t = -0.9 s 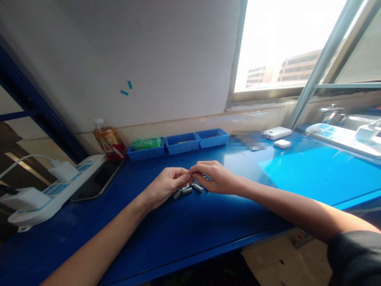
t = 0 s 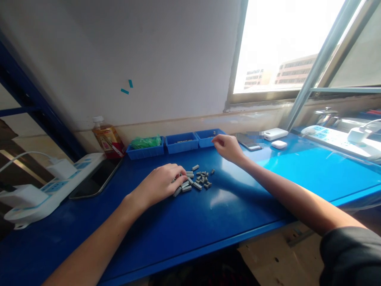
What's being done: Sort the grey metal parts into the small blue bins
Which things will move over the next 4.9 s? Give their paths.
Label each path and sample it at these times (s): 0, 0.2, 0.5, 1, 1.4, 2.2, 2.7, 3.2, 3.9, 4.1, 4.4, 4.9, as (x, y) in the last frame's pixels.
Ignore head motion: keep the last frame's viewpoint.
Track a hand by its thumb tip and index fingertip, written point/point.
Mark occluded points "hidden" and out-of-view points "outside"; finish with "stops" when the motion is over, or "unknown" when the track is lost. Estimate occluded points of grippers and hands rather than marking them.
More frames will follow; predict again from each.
small grey metal screw: hidden hidden hidden hidden (189, 168) (189, 170) (188, 173) (205, 128) hidden hidden hidden hidden
grey metal cylinder: hidden hidden hidden hidden hidden hidden hidden hidden (164, 175) (166, 172) (182, 170) (188, 136)
left hand: (186, 178)/(186, 179) (187, 180)/(187, 181) (188, 181)/(190, 182) (190, 181)/(192, 176) (192, 170)/(193, 166) (191, 170)/(191, 178) (192, 174)/(190, 180) (179, 173)/(181, 170) (162, 177)/(161, 178) (165, 174)/(165, 175) (182, 171)/(184, 174) (171, 172)/(173, 171)
right hand: (215, 142)/(211, 142) (211, 154)/(206, 157) (214, 156)/(210, 160) (205, 167)/(204, 169) (192, 169)/(193, 170) (194, 173)/(191, 173) (197, 173)/(188, 175) (207, 134)/(206, 132) (195, 169)/(195, 167) (194, 170)/(191, 166) (186, 176)/(183, 170) (185, 141)/(186, 135)

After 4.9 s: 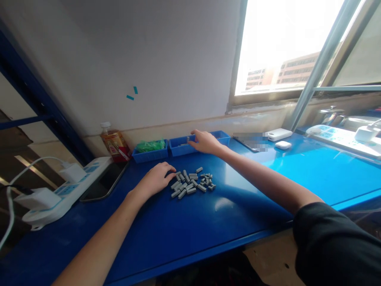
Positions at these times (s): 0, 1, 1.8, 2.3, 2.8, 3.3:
grey metal cylinder: hidden hidden (188, 168) (187, 163) (189, 153) hidden
left hand: (175, 174)/(177, 173) (183, 174)/(185, 170) (187, 171)/(187, 165) (184, 168)/(186, 166) (181, 176)/(187, 173) (179, 174)/(182, 173)
right hand: (189, 144)/(190, 137) (192, 142)/(190, 134) (192, 165)/(194, 172) (190, 165)/(189, 163) (190, 150)/(191, 150) (214, 128)/(214, 129)

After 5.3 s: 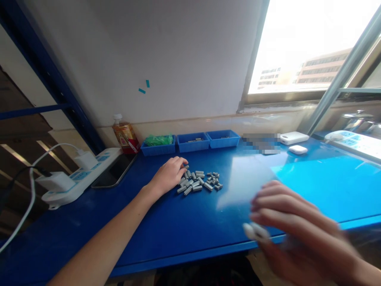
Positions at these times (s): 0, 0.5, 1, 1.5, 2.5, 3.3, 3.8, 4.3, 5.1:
white earbud: (255, 232) (243, 164) (235, 147) stops
grey metal cylinder: hidden hidden hidden hidden hidden (186, 164) (195, 133) hidden hidden
left hand: (186, 169)/(188, 166) (194, 174)/(197, 173) (194, 174)/(197, 172) (193, 172)/(198, 170) (183, 176)/(185, 174) (183, 163)/(185, 167) (184, 175)/(187, 173) (184, 166)/(185, 164) (190, 168)/(191, 164)
right hand: (243, 219)/(238, 219) (242, 165)/(245, 166) (235, 148)/(237, 146) (230, 149)/(234, 146) (193, 150)/(194, 145) (187, 169)/(186, 166) (192, 134)/(193, 135) (198, 140)/(196, 139) (194, 166)/(196, 168)

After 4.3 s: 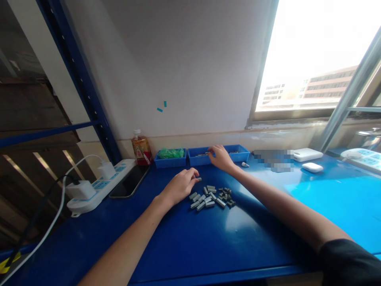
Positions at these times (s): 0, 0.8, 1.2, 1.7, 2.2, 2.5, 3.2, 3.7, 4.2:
grey metal cylinder: (198, 180) (204, 179) (205, 178) (207, 177) (206, 176) (206, 177) (205, 178) (209, 168) hidden
left hand: (197, 179)/(198, 178) (204, 182)/(205, 178) (205, 182)/(204, 178) (207, 186)/(206, 177) (205, 180)/(205, 178) (205, 181)/(205, 175) (206, 187)/(204, 184) (204, 192)/(207, 190) (204, 191)/(204, 191)
right hand: (209, 155)/(208, 153) (208, 180)/(209, 182) (209, 181)/(209, 180) (211, 177)/(211, 179) (209, 182)/(208, 178) (209, 180)/(209, 179) (209, 180)/(209, 179) (210, 167)/(212, 168) (224, 158)/(222, 155)

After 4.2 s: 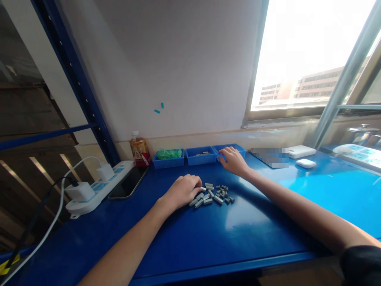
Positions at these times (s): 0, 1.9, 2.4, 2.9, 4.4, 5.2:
grey metal cylinder: hidden hidden hidden hidden (187, 190) (197, 184)
left hand: (202, 189)/(201, 190) (204, 191)/(203, 191) (204, 191)/(203, 191) (200, 178)/(201, 180) (190, 188)/(187, 191) (196, 185)/(192, 188)

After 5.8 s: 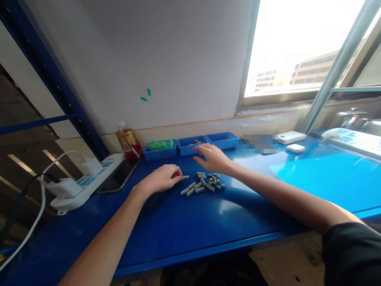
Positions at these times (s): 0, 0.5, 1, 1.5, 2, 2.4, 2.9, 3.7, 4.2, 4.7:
grey metal cylinder: (185, 177) (194, 165) hidden hidden hidden hidden hidden hidden hidden hidden
grey metal cylinder: hidden hidden (186, 179) (193, 170) hidden hidden hidden hidden hidden hidden
grey metal cylinder: hidden hidden hidden hidden (190, 180) (194, 162) hidden hidden hidden hidden
grey metal cylinder: hidden hidden hidden hidden hidden hidden hidden (196, 185) (192, 183) (201, 140)
left hand: (185, 178)/(181, 180) (186, 186)/(182, 185) (185, 180)/(181, 183) (194, 172)/(190, 180) (190, 182)/(187, 185) (193, 173)/(192, 177) (190, 170)/(190, 176) (196, 180)/(195, 181) (188, 182)/(190, 182) (197, 183)/(196, 182)
right hand: (196, 158)/(195, 149) (193, 166)/(196, 165) (206, 165)/(206, 158) (195, 168)/(194, 167) (204, 162)/(203, 154) (195, 160)/(195, 158) (203, 166)/(201, 156) (199, 169)/(198, 162) (195, 186)/(198, 184) (202, 143)/(204, 140)

